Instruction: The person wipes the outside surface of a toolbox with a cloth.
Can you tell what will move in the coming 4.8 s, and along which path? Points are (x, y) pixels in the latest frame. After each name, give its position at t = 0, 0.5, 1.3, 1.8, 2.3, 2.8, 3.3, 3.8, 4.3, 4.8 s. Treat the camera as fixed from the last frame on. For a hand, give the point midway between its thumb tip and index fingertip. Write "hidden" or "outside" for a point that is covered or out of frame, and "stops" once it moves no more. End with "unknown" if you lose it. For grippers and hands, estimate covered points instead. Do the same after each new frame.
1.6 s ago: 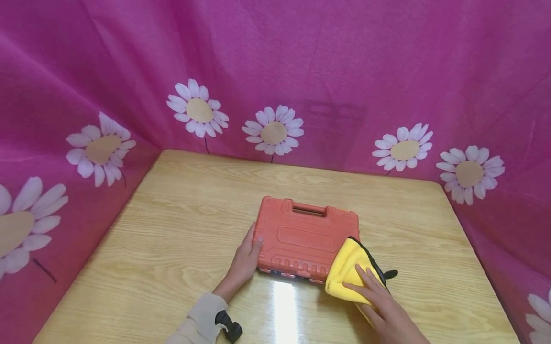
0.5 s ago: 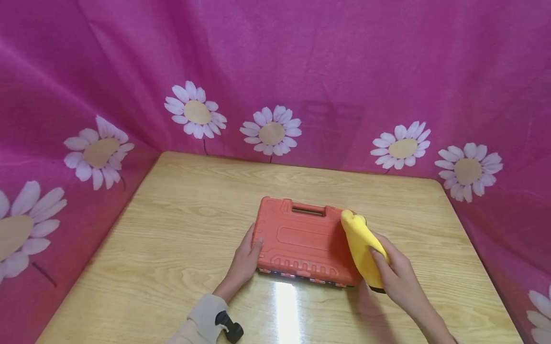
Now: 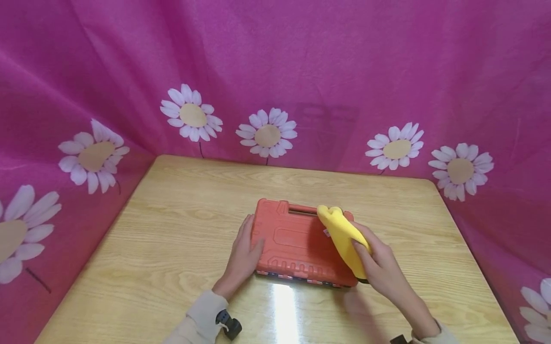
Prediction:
yellow cloth with black trim: (343, 241) (319, 249) (310, 247) (292, 233) (267, 223) (240, 215) (222, 201) (211, 194) (219, 197) (253, 204)
left hand: (264, 223) (302, 226) (294, 238) (278, 224) (256, 214) (231, 200) (217, 191) (205, 185) (219, 190) (253, 201)
right hand: (349, 231) (327, 236) (346, 222) (353, 230) stops

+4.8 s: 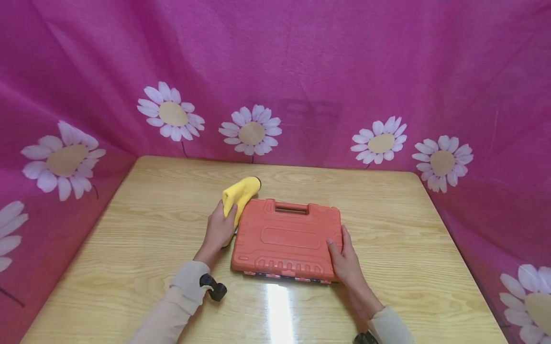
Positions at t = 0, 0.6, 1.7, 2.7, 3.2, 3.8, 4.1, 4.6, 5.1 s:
yellow cloth with black trim: (238, 204) (239, 207) (232, 222) (229, 236) (225, 236) (234, 217) (246, 216) (270, 226) (292, 248)
left hand: (239, 201) (246, 208) (244, 221) (241, 236) (236, 231) (240, 216) (249, 215) (270, 225) (288, 245)

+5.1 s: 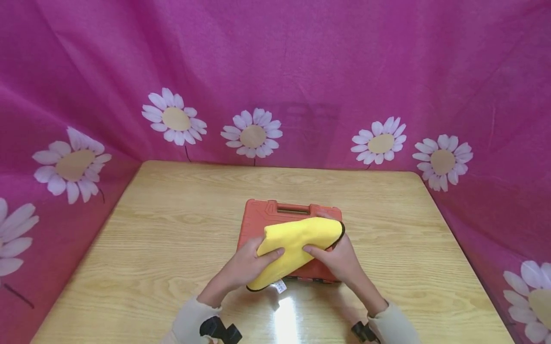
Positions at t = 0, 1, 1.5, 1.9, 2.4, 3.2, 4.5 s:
yellow cloth with black trim: (294, 247) (320, 238) (354, 228) (371, 223) (379, 217) (382, 225) (374, 244)
left hand: (290, 244) (272, 231) (254, 226) (252, 224) stops
right hand: (310, 231) (335, 227) (370, 214) (385, 210) (395, 203) (392, 209) (367, 247)

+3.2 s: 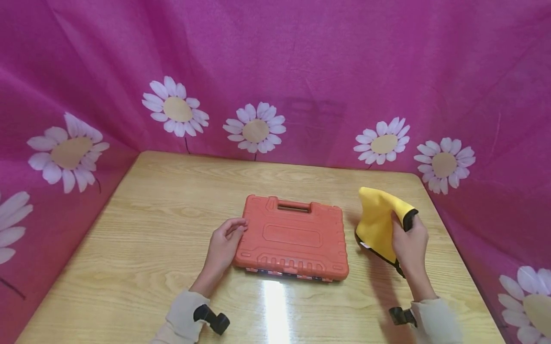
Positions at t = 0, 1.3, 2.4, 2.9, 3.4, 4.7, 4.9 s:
orange and black plastic toolbox: (292, 237) (292, 237) (292, 237) (292, 237) (292, 237) (289, 228) (288, 221)
yellow cloth with black trim: (384, 226) (374, 244) (376, 249) stops
left hand: (250, 221) (250, 220) (279, 205) (297, 201) (296, 207) (290, 191) (288, 185)
right hand: (394, 210) (367, 247) (367, 253) stops

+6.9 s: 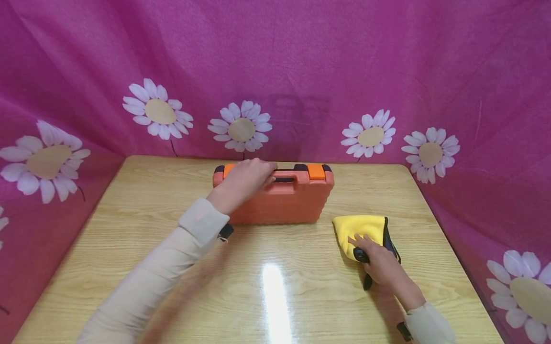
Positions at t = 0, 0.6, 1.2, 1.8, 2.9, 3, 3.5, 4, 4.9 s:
orange and black plastic toolbox: (273, 194) (273, 204) (278, 224) (281, 217) (282, 223) stops
yellow cloth with black trim: (364, 243) (364, 243) (364, 243) (364, 243) (364, 243) (364, 243) (364, 243) (364, 240) (336, 222)
left hand: (276, 177) (277, 198) (283, 237) (287, 242) (274, 223) (266, 216) (244, 207) (239, 207) (238, 208)
right hand: (357, 246) (356, 246) (357, 247) (356, 246) (356, 247) (356, 247) (356, 246) (355, 242) (335, 203)

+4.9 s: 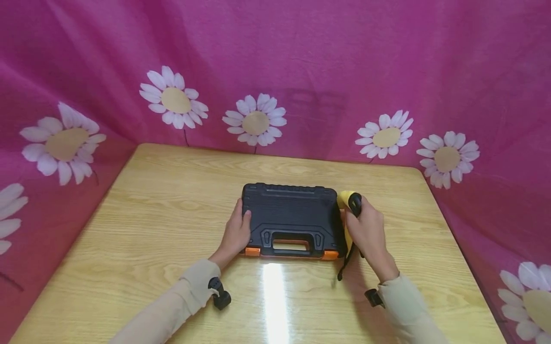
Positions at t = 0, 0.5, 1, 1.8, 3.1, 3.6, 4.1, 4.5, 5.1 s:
yellow cloth with black trim: (349, 223) (323, 206) (287, 201) (268, 201) (309, 201) (322, 202) (327, 206) (315, 208) (274, 207)
right hand: (348, 203) (304, 199) (267, 193) (246, 204) (286, 204) (298, 202) (303, 203) (290, 204) (252, 206)

